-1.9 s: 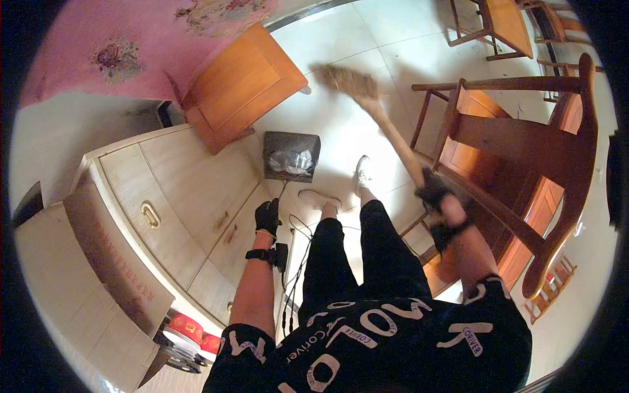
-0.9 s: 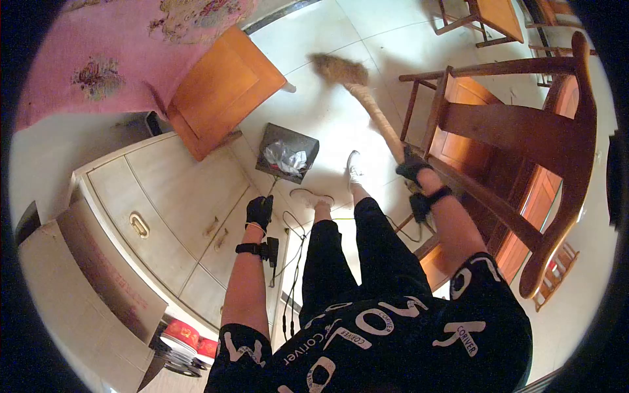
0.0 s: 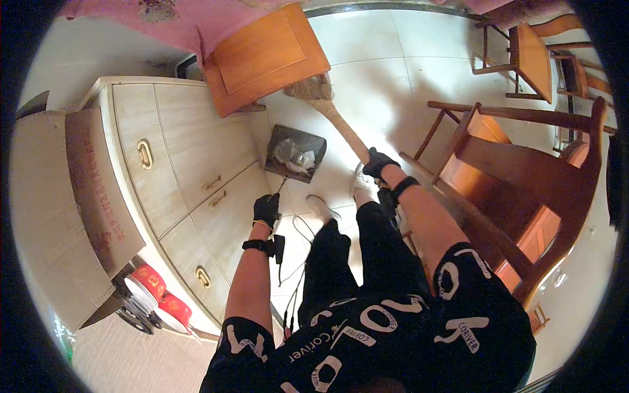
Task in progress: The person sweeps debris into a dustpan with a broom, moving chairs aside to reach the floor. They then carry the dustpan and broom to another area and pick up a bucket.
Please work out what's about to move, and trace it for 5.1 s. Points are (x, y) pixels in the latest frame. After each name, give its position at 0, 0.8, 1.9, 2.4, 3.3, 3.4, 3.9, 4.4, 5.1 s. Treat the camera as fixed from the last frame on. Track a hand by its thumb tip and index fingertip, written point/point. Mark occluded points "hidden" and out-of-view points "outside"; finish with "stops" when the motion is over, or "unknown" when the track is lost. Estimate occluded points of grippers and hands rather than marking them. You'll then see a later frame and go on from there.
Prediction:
straw broom: (339, 124) (308, 140) (355, 231) (412, 238) (502, 119) (508, 107) (537, 75) (542, 72) (529, 119)
dark long-handled dustpan: (295, 155) (280, 178) (305, 189) (356, 217) (479, 90) (481, 77) (515, 52) (512, 47) (510, 63)
left hand: (277, 196)/(274, 203) (273, 223)/(267, 215) (282, 220)/(277, 224) (313, 244)/(306, 251) (460, 86)/(445, 87) (466, 69)/(451, 64) (507, 34)/(495, 31) (505, 33)/(496, 31) (504, 48)/(494, 43)
right hand: (364, 170)/(372, 157) (332, 182)/(333, 170) (368, 290)/(380, 267) (402, 302)/(409, 283) (481, 191)/(475, 187) (491, 168)/(485, 167) (533, 98)/(520, 107) (547, 90)/(534, 97) (522, 121)/(515, 123)

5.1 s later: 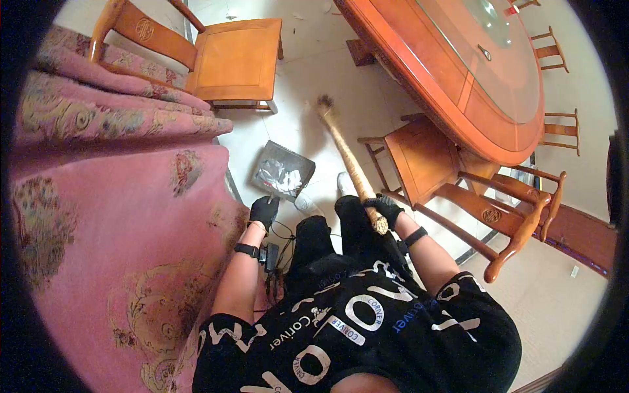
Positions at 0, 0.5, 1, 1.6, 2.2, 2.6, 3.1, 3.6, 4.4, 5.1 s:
straw broom: (347, 153) (368, 106) (350, 144) (335, 138) (337, 139) (331, 89) (340, 110) (322, 94) (333, 131) (282, 127)
dark long-handled dustpan: (282, 172) (306, 125) (304, 121) (290, 120) (293, 124) (294, 121) (291, 120) (293, 120) (289, 126) (257, 154)
left hand: (278, 199)/(273, 201) (296, 155)/(290, 163) (291, 162)/(284, 169) (283, 158)/(282, 168) (282, 166)/(278, 174) (281, 162)/(279, 171) (280, 162)/(278, 171) (280, 163)/(277, 171) (283, 161)/(281, 171) (273, 191)/(272, 199)
right hand: (365, 204)/(366, 205) (365, 134)/(367, 138) (382, 192)/(386, 183) (370, 167)/(373, 162) (362, 175)/(367, 168) (361, 122)/(360, 107) (375, 140)/(377, 128) (341, 121)/(341, 116) (363, 163)/(364, 155) (315, 160)/(320, 151)

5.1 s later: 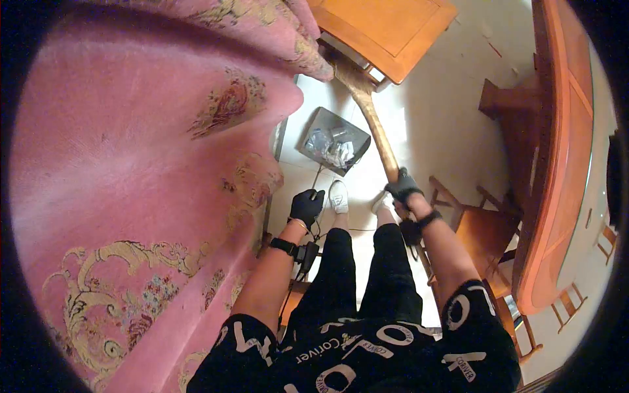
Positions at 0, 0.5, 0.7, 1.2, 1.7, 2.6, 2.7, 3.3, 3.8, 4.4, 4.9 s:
straw broom: (374, 124) (379, 126) (366, 163) (440, 202) (481, 186) (522, 53) (522, 48) (518, 36) (515, 32) (534, 35) (524, 40)
dark long-handled dustpan: (334, 142) (321, 147) (323, 147) (358, 153) (422, 138) (490, 52) (489, 51) (471, 56) stops
wooden chair with carved backrest: (369, 20) (369, 20) (369, 20) (369, 20) (369, 20) (369, 20) (369, 20) (369, 20) outside outside (287, 95)
left hand: (323, 192)/(316, 199) (309, 182)/(306, 191) (311, 182)/(305, 189) (334, 197)/(325, 207) (407, 181)/(397, 184) (512, 71)/(499, 74) (511, 69)/(499, 72) (489, 63)/(484, 60) outside outside (188, 157)/(194, 151)
right hand: (388, 186)/(398, 177) (383, 190)/(392, 185) (373, 221)/(379, 215) (435, 282)/(444, 265) (474, 265)/(475, 257) (536, 136)/(535, 136) (537, 125)/(536, 126) (543, 99)/(538, 100) (545, 115)/(542, 110) (559, 114)/(554, 112) (549, 128)/(544, 123)

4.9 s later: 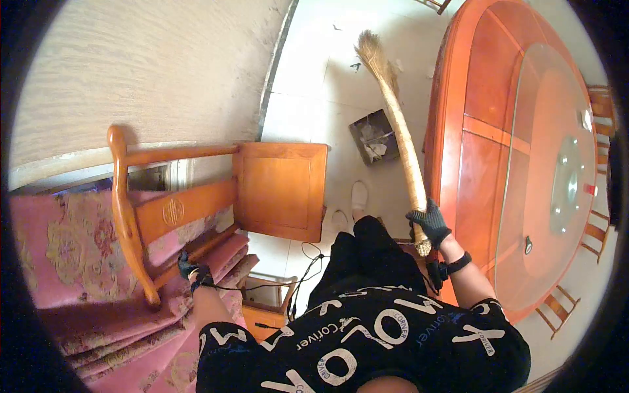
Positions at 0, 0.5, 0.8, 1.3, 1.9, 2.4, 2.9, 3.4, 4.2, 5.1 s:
straw broom: (399, 126) (405, 129) (408, 118) (399, 78) (405, 40) (416, 58) (436, 78) (395, 57) (399, 70) (363, 52)
dark long-handled dustpan: (375, 138) (375, 138) (375, 138) (376, 116) (327, 51) (314, 39) (321, 44) (326, 45) (326, 46) (326, 35)
left hand: (191, 245)/(193, 242) (277, 226)/(283, 216) (403, 150)/(396, 129) (394, 129)/(394, 132) (322, 69)/(314, 77) (289, 48)/(283, 53) (286, 44)/(278, 47) (290, 41)/(282, 44) (291, 40)/(285, 45) (305, 34)/(298, 40)
right hand: (409, 215)/(416, 204) (408, 216)/(417, 205) (416, 219)/(425, 202) (414, 181)/(422, 172) (384, 63)/(387, 66) (403, 67)/(398, 74) (418, 93)/(416, 95) (376, 69)/(377, 78) (378, 78)/(374, 78) (345, 71)/(347, 81)

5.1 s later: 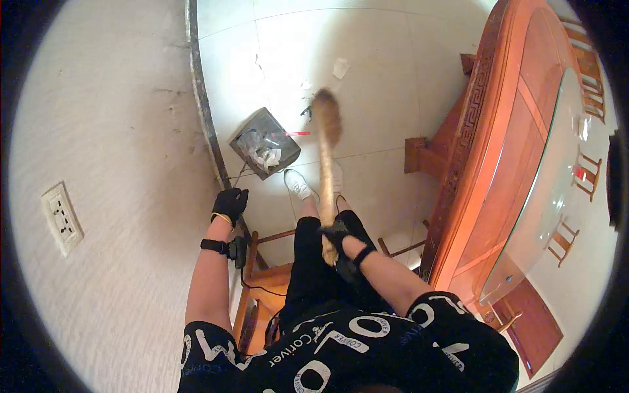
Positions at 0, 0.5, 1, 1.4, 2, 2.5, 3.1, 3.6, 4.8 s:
straw broom: (325, 165) (361, 128) (311, 167) (304, 96) (289, 176) (341, 138) (301, 201) (317, 180) (324, 237)
dark long-handled dustpan: (264, 145) (258, 149) (252, 150) (241, 154) (227, 163) (234, 170) (238, 184) (250, 196) (262, 224)
left hand: (246, 191)/(240, 196) (240, 197)/(235, 201) (235, 192)/(231, 195) (229, 202)/(228, 207) (223, 197)/(220, 202) (220, 227)/(219, 230) (229, 227)/(226, 228) (244, 250)/(241, 252) (260, 271)/(258, 269)
right hand: (320, 229)/(325, 229) (367, 199)/(373, 196) (333, 232)/(341, 213) (330, 159)/(337, 144) (339, 225)/(346, 204) (342, 188)/(349, 189) (347, 258)/(353, 232) (350, 239)/(356, 232) (365, 294)/(369, 283)

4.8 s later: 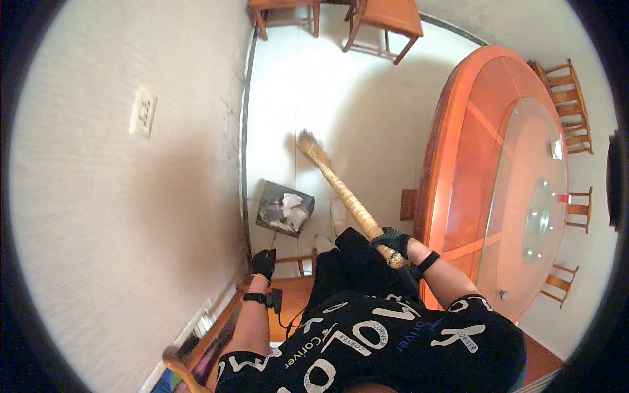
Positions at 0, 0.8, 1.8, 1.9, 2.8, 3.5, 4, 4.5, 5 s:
straw broom: (343, 193) (342, 205) (344, 276) (353, 251) (394, 280) (534, 188) (540, 114) (520, 93) (494, 77)
dark long-handled dustpan: (284, 209) (278, 222) (279, 222) (285, 226) (307, 244) (511, 161) (505, 87) (481, 72) (457, 43)
left hand: (271, 251)/(269, 253) (261, 272)/(257, 275) (261, 260)/(253, 261) (263, 267)/(255, 268) (285, 291)/(276, 292) (500, 194)/(482, 193) (496, 84)/(486, 81) (469, 46)/(463, 47) (441, 33)/(433, 30)
right hand: (371, 246)/(373, 243) (351, 259)/(353, 257) (365, 325)/(374, 304) (373, 310)/(381, 291) (401, 345)/(411, 321) (518, 291)/(513, 272) (544, 183)/(536, 181) (522, 130)/(515, 134) (496, 85)/(492, 90)

